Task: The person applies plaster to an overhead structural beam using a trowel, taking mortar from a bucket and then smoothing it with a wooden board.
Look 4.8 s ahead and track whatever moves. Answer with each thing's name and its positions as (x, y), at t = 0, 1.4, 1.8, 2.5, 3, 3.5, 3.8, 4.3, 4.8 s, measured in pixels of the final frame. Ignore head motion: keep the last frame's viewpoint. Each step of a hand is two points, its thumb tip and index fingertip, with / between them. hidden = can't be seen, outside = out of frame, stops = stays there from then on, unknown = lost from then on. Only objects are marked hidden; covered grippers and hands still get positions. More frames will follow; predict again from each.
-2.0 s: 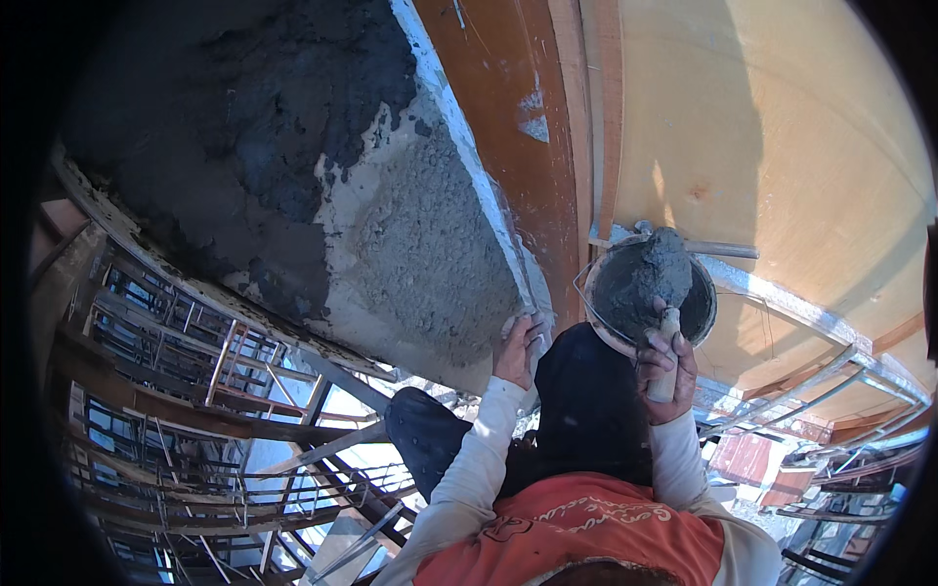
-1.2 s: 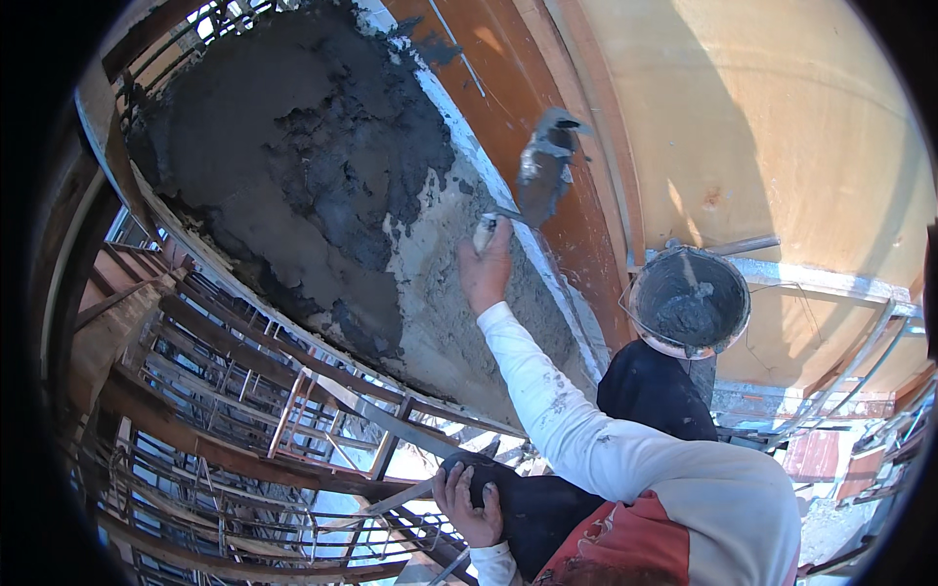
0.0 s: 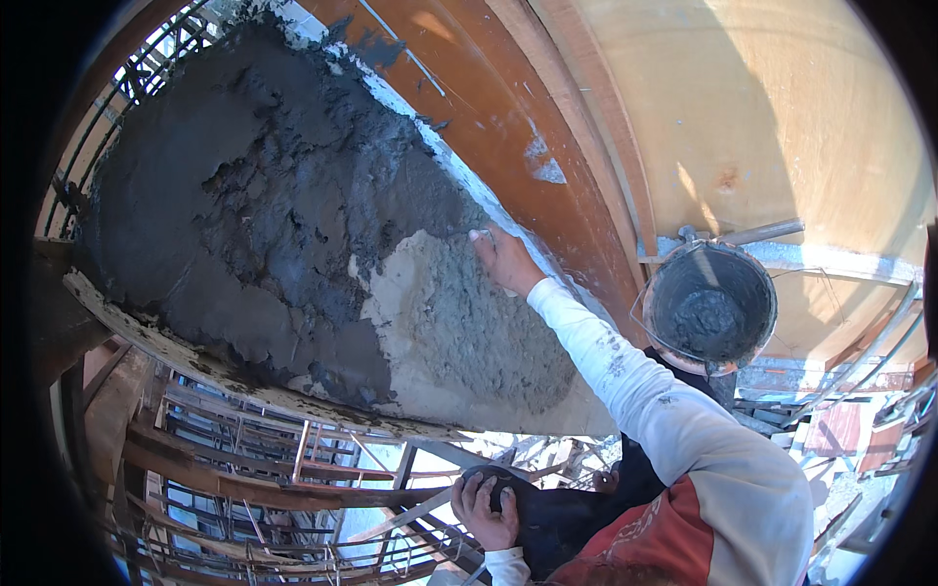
mortar trowel with wooden handle: (444, 212) (394, 214) (414, 198) (412, 191) (457, 223) (368, 288) (425, 343) (766, 335) (732, 376)
black mortar bucket: (709, 308) (709, 308) (709, 308) (709, 308) (709, 308) (709, 308) (709, 308) (730, 333) (749, 347)
left hand: (506, 493)/(494, 483) (508, 489)/(495, 480) (511, 489)/(497, 480) (504, 492)/(494, 482) (506, 493)/(493, 483) (529, 455)/(515, 443) (623, 332)/(615, 321) (686, 339)/(684, 307) (717, 341)/(716, 307)
right hand: (472, 236)/(482, 234) (425, 240)/(438, 245) (439, 223)/(433, 245) (443, 207)/(444, 231) (483, 245)/(479, 262) (405, 307)/(411, 323) (498, 372)/(508, 391) (772, 407)/(779, 367) (737, 415)/(734, 399)

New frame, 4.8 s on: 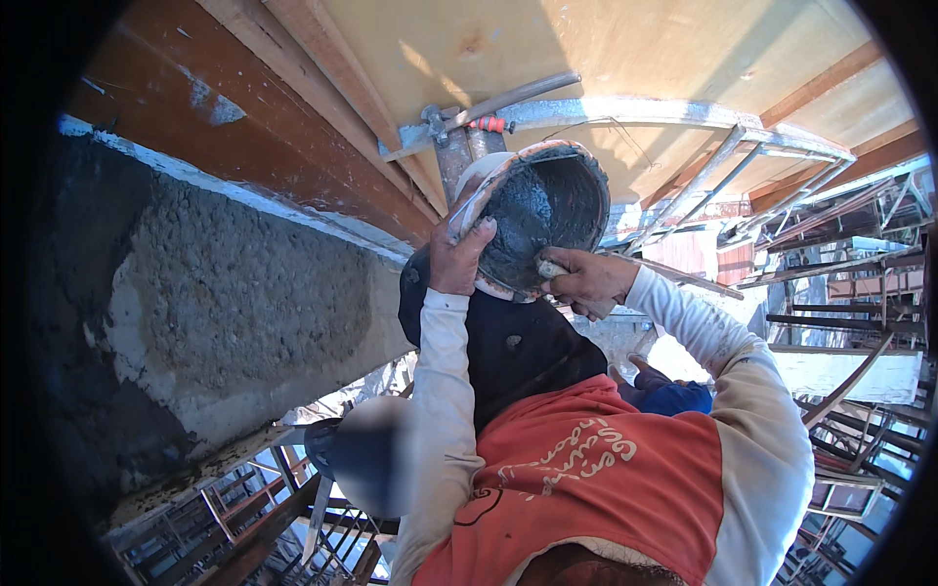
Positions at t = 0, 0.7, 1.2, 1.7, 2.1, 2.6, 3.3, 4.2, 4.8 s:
mortar trowel with wooden handle: (529, 252) (469, 191) (525, 150) (255, 545) (225, 279) (173, 398) (151, 221) hidden (124, 365)
black mortar bucket: (533, 220) (471, 189) stops
left hand: (490, 224)/(482, 184) (380, 209)/(407, 186) (357, 461)/(349, 426) (470, 507)/(457, 481) outside unknown
right hand: (551, 292)/(541, 275) (523, 225)/(483, 213) (333, 230)/(392, 136) (336, 578)/(293, 563) (249, 315)/(247, 281) (228, 428)/(220, 412) (192, 255)/(185, 225) (81, 447)/(78, 424) (170, 427)/(176, 413)

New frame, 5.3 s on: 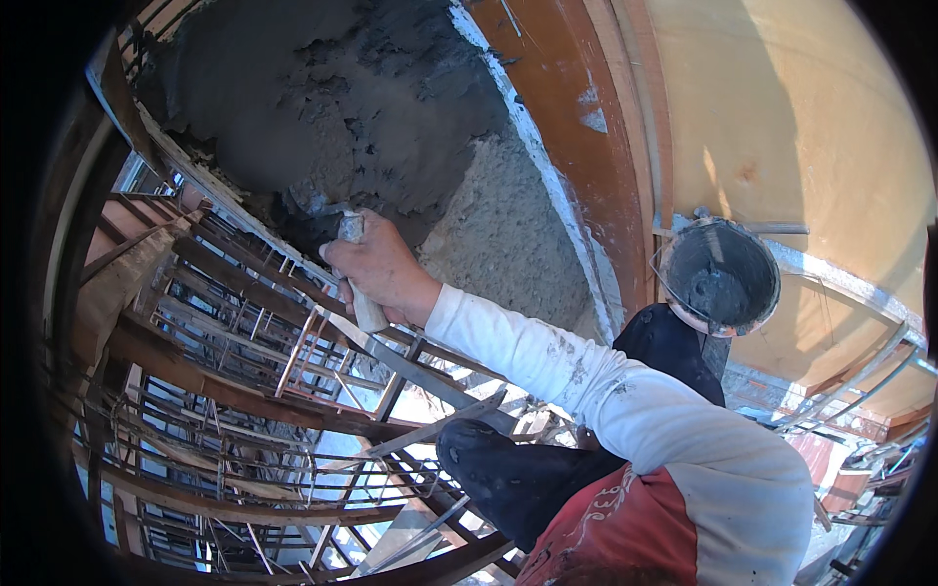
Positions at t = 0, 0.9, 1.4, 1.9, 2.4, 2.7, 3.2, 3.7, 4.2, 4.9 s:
mortar trowel with wooden handle: (319, 183) (461, 125) (467, 147) (411, 213) (496, 163) (422, 193) (434, 215) (430, 213) (418, 129) (477, 99)
right hand: (324, 248)/(332, 232) (476, 178)/(473, 166) (498, 197)/(498, 175) (463, 258)/(457, 229) (510, 202)/(507, 196) (458, 249)/(455, 235) (482, 258)/(483, 240) (481, 262)/(477, 235) (469, 162)/(472, 145) (499, 142)/(495, 132)

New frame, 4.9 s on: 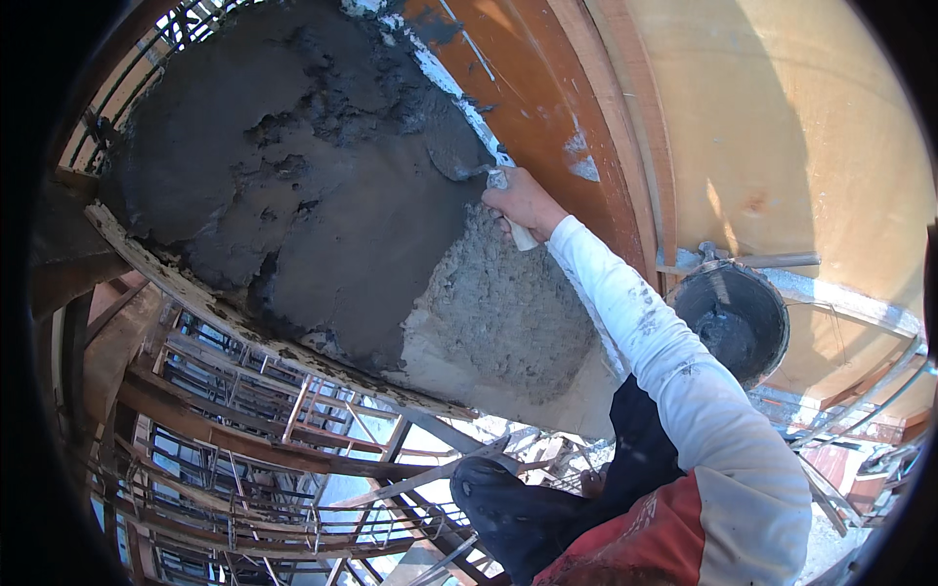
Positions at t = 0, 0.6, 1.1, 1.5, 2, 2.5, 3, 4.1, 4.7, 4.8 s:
mortar trowel with wooden handle: (460, 151) (502, 207) (401, 195) (392, 340) (738, 362) (775, 366) (736, 379) (756, 397) (578, 415) (557, 424)
black mortar bucket: (730, 324) (730, 324) (730, 324) (730, 324) (728, 332) (740, 356) (744, 361) (751, 373) (586, 396) (560, 408)
left hand: outside outside outside outside (688, 341)/(656, 330) (697, 362)/(703, 325) (712, 343)/(717, 316) (718, 365)/(726, 325) (550, 407)/(544, 366) (524, 426)/(515, 392)
right hand: (486, 200)/(483, 185) (521, 248)/(518, 236) (422, 255)/(423, 247) (461, 406)/(447, 383) (728, 415)/(741, 392) (753, 428)/(767, 403) (758, 407)/(762, 398) (760, 425)/(774, 406) (607, 442)/(598, 442) (600, 450)/(584, 447)

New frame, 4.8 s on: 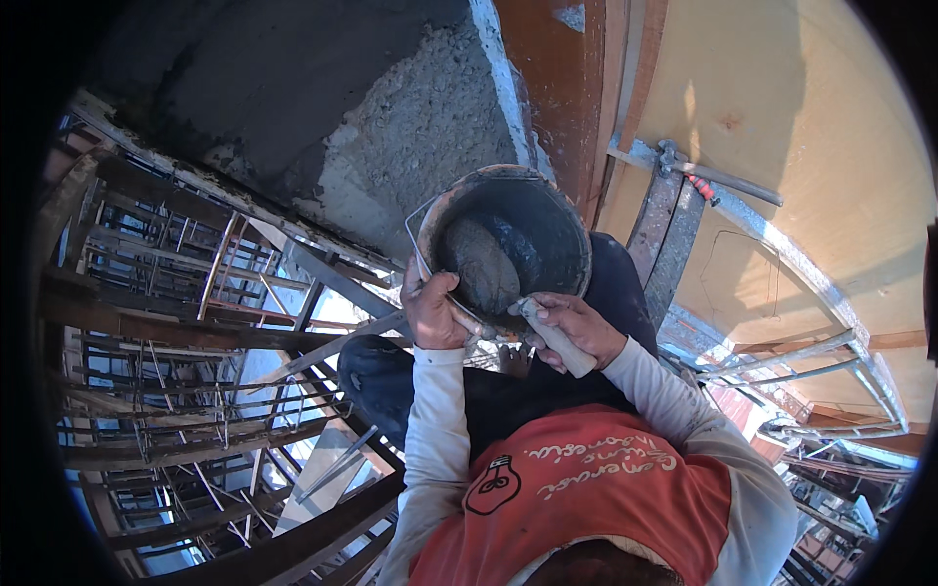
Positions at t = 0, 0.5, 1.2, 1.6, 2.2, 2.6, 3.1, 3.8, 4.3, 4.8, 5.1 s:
mortar trowel with wooden handle: (491, 278) (489, 301) (738, 362) (362, 173) (383, 105) (317, 86) (211, 15) (324, 151) (344, 103) (261, 59) (204, 19)
black mortar bucket: (504, 252) (470, 288) (444, 305) (471, 297) (469, 300) (466, 299) (468, 300) (464, 290) stops
left hand: (453, 278)/(445, 237) (437, 309)/(423, 277) (428, 314)/(412, 285) (439, 315)/(428, 287) (442, 316)/(426, 287) (447, 324)/(427, 288) (449, 322)/(429, 283) (444, 323)/(424, 288) (439, 323)/(421, 293) (447, 321)/(428, 288) (444, 322)/(425, 286)
right hand: (540, 314)/(519, 311) (536, 335)/(504, 323) (567, 272)/(676, 219) (327, 275)/(315, 227) (447, 156)/(451, 134) (403, 49)/(387, 36) outside (395, 162)/(387, 139) (426, 95)/(421, 81) (359, 9)/(340, 2) outside

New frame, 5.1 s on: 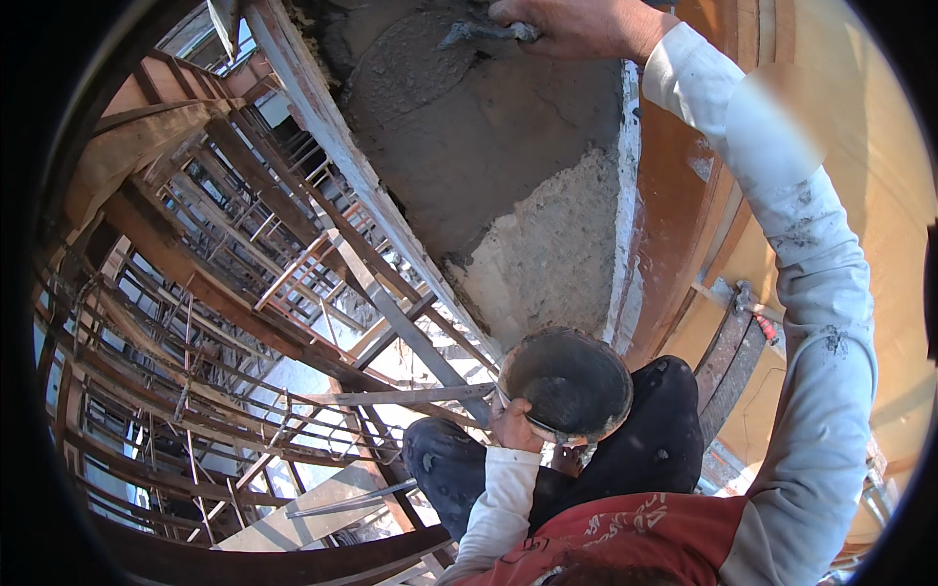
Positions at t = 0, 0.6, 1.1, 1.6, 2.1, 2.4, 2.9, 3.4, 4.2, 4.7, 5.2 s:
mortar trowel with wooden handle: (428, 51) (633, 105) (590, 406) (570, 419) (582, 373) (732, 286) (429, 188) (561, 195) (488, 39) (418, 20) outside
black mortar bucket: (564, 387) (566, 387) (576, 384) (581, 387) (570, 372) (561, 376) (572, 381) (575, 388) (575, 387) (577, 385) (584, 386)
left hand: (528, 406)/(518, 370) (529, 406)/(519, 369) (536, 405)/(533, 370) (543, 404)/(542, 363) (519, 399)/(512, 363) (525, 399)/(518, 366) (523, 404)/(513, 374) (533, 404)/(525, 374) (532, 403)/(525, 374) (538, 402)/(531, 371) (542, 400)/(536, 366)
right hand: (539, 36)/(534, 26) (630, 242)/(629, 200) (617, 433)/(621, 421) (593, 444)/(591, 438) (616, 425)/(585, 409) (667, 387)/(669, 318) (423, 291)/(446, 236) (563, 251)/(566, 212) (569, 81)/(567, 60) outside outside

